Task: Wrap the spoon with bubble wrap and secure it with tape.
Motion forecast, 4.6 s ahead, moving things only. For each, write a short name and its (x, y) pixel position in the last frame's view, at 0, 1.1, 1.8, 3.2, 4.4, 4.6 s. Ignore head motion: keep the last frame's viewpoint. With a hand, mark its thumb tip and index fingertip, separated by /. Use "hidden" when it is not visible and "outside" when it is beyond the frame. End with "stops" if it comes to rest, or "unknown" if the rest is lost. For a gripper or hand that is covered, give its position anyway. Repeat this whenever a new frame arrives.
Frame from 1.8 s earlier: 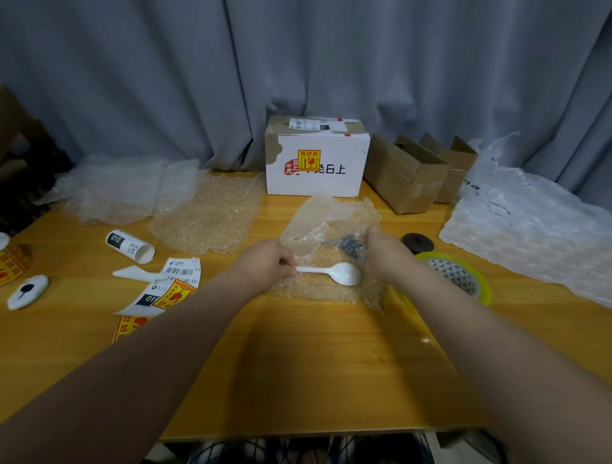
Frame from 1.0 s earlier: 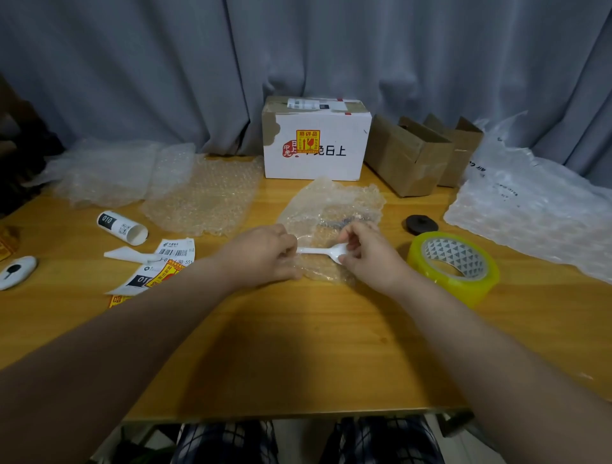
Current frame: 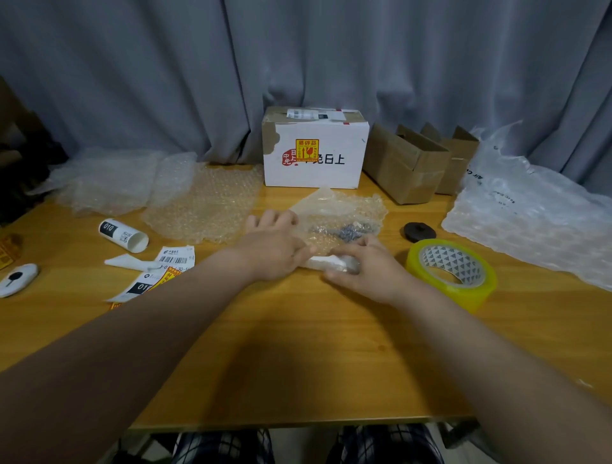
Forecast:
small bubble wrap sheet: (335, 230) (299, 235) (307, 236) (318, 244) (331, 233) (332, 232)
left hand: (315, 245)/(309, 249) (306, 260)/(309, 259) (310, 247)/(317, 245) (252, 250)/(239, 255) (293, 253)/(290, 258) (295, 253)/(293, 252)
right hand: (325, 269)/(330, 251) (361, 261)/(371, 230) (376, 270)/(371, 234) (335, 265)/(343, 250) (344, 263)/(344, 270) (344, 262)/(348, 269)

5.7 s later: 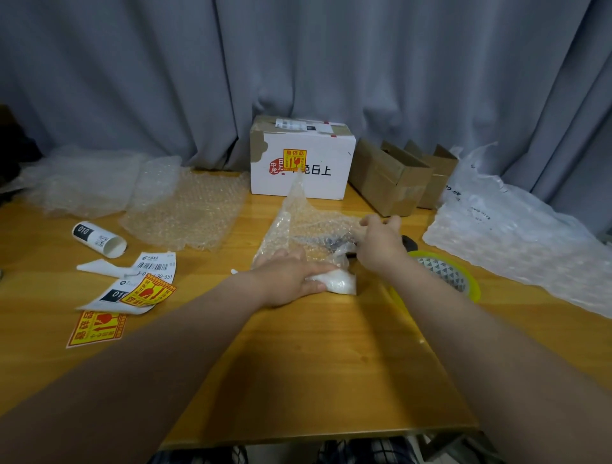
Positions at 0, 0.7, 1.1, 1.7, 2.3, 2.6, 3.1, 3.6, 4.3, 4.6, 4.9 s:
white plastic spoon: (318, 278) (315, 288) (315, 287) (315, 292) (312, 287) (305, 286) (294, 275) (302, 273) (307, 283) (299, 294) (299, 289)
small bubble wrap sheet: (311, 244) (315, 238) (311, 249) (305, 254) (317, 246) (317, 254) (312, 248) (319, 250) (317, 254) (313, 264) (311, 257)
left hand: (328, 281)/(339, 262) (315, 283)/(332, 271) (315, 283)/(333, 269) (315, 282)/(331, 273) (319, 284)/(326, 283) (297, 285)/(289, 251) (267, 277)/(268, 271) (277, 266)/(271, 270) (289, 267)/(294, 266) (294, 258)/(295, 254) (299, 269)/(287, 266)
right hand: (370, 248)/(365, 224) (357, 193)/(358, 199) (334, 176)/(342, 185) (317, 235)/(304, 227) (309, 296)/(318, 277) (316, 291)/(319, 275) (326, 267)/(323, 269) (329, 259)/(340, 267) (317, 293)/(329, 264) (318, 295)/(326, 279) (319, 283)/(319, 267)

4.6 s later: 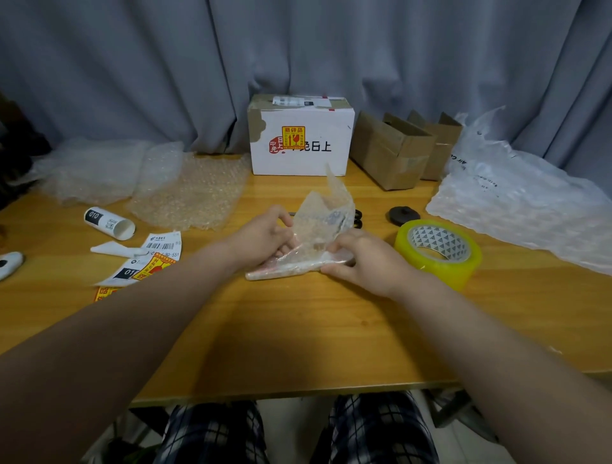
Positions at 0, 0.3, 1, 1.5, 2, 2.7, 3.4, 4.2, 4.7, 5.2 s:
white plastic spoon: (301, 267) (300, 261) (298, 263) (291, 273) (297, 258) (310, 259) (312, 260) (299, 257) (293, 247) (286, 249)
small bubble wrap sheet: (314, 237) (312, 231) (310, 239) (295, 241) (298, 227) (314, 235) (316, 237) (305, 249) (303, 239) (288, 248)
left hand: (295, 233)/(296, 228) (301, 243)/(288, 240) (351, 212)/(307, 194) (309, 205)/(301, 206) (307, 272)/(297, 250) (307, 261)/(307, 256) (313, 259)/(302, 262) (279, 254)/(269, 255) (286, 249)/(271, 255) (284, 237)/(267, 255)
right hand: (319, 266)/(327, 252) (319, 255)/(319, 240) (313, 260)/(307, 250) (309, 263)/(306, 257) (301, 243)/(305, 235) (322, 217)/(320, 226) (324, 216)/(326, 214) (324, 239)/(319, 219) (309, 212)/(318, 220) (316, 257)/(309, 250)

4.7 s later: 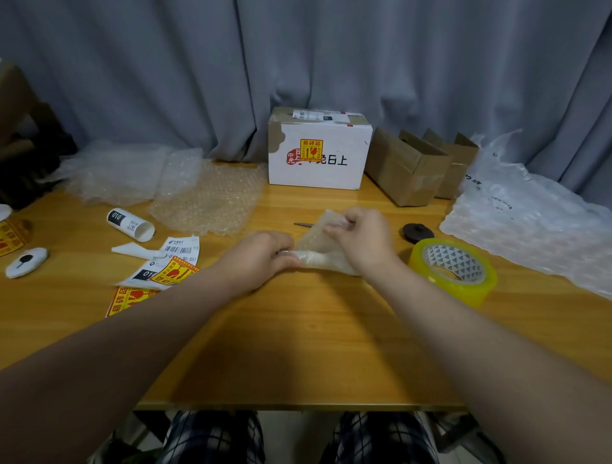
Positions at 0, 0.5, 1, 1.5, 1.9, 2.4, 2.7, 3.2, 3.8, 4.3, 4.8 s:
white plastic spoon: (308, 258) (301, 260) (298, 257) (308, 257) (301, 241) hidden hidden hidden hidden hidden hidden
small bubble wrap sheet: (318, 251) (303, 259) (302, 254) (317, 256) (306, 241) (262, 230) (276, 228) (297, 232) (353, 230) (292, 209) (311, 185)
yellow packing tape roll: (451, 272) (451, 272) (451, 272) (451, 272) (451, 272) (451, 272) (451, 272) (451, 272) (440, 275) (350, 248) (306, 256)
left hand: (301, 260)/(286, 265) (300, 248)/(282, 264) (309, 271)/(296, 245) (283, 257)/(291, 252) (292, 241)/(280, 245) (265, 196)/(273, 236) (274, 224)/(254, 243) (294, 241)/(304, 228) (342, 230)/(356, 213) (282, 211)/(283, 188) (297, 193)/(307, 166)
right hand: (325, 225)/(334, 233) (330, 270)/(323, 262) (319, 248)/(312, 231) (324, 248)/(322, 240) (314, 257)/(321, 241) (297, 232)/(293, 228) (274, 234)/(254, 211) (294, 240)/(300, 233) (430, 292)/(406, 266) (357, 221)/(340, 200) (317, 236)/(306, 217)

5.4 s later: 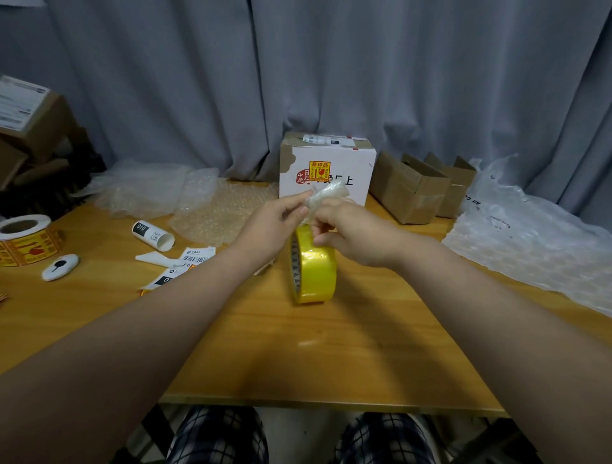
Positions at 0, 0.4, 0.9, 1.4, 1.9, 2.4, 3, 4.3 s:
small bubble wrap sheet: (320, 198) (318, 197) (320, 196) (328, 204) (325, 205) (322, 208) (316, 209) (314, 227)
yellow packing tape roll: (314, 263) (313, 263) (314, 263) (315, 263) (312, 262) (313, 259) (313, 262) (307, 281)
left hand: (307, 210)/(318, 189) (308, 209)/(317, 193) (307, 209)/(319, 195) (317, 208)/(327, 188) (311, 208)/(321, 192) (308, 212)/(314, 203) (311, 220)/(302, 217) (323, 226)/(320, 206)
right hand: (309, 241)/(315, 240) (312, 246)/(312, 241) (315, 238)/(316, 235) (328, 238)/(325, 234) (323, 237)/(324, 242) (323, 245)/(324, 244) (322, 246)/(320, 243) (318, 210)/(322, 229)

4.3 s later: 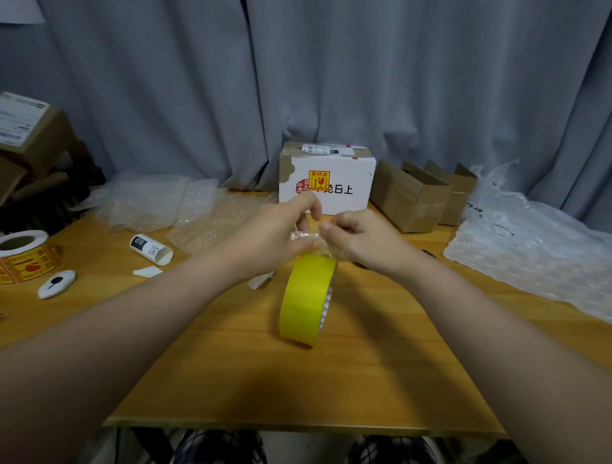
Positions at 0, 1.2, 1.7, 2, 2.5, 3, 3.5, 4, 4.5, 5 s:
small bubble wrap sheet: (314, 241) (310, 203) (317, 207) (329, 188) (340, 197) (319, 176) (343, 252) (297, 262) (301, 267) (288, 263)
yellow packing tape roll: (307, 298) (323, 282) (325, 290) (317, 289) (306, 280) (314, 274) (286, 227) (261, 185) (273, 178) (297, 174)
left hand: (322, 240)/(319, 219) (305, 192)/(298, 213) (315, 219)/(308, 219) (319, 190)/(309, 189) (342, 198)/(328, 202) (330, 226)/(318, 228) (320, 230)/(317, 225) (307, 226)/(305, 218) (297, 219)/(301, 218) (298, 210)/(303, 219)
right hand: (317, 224)/(322, 243) (312, 231)/(316, 216) (312, 230)/(310, 233) (309, 218)/(309, 243) (313, 208)/(328, 168) (324, 188)/(334, 200) (339, 246)/(337, 253) (363, 261)/(353, 251) (371, 270)/(373, 262) (370, 276)/(371, 264)

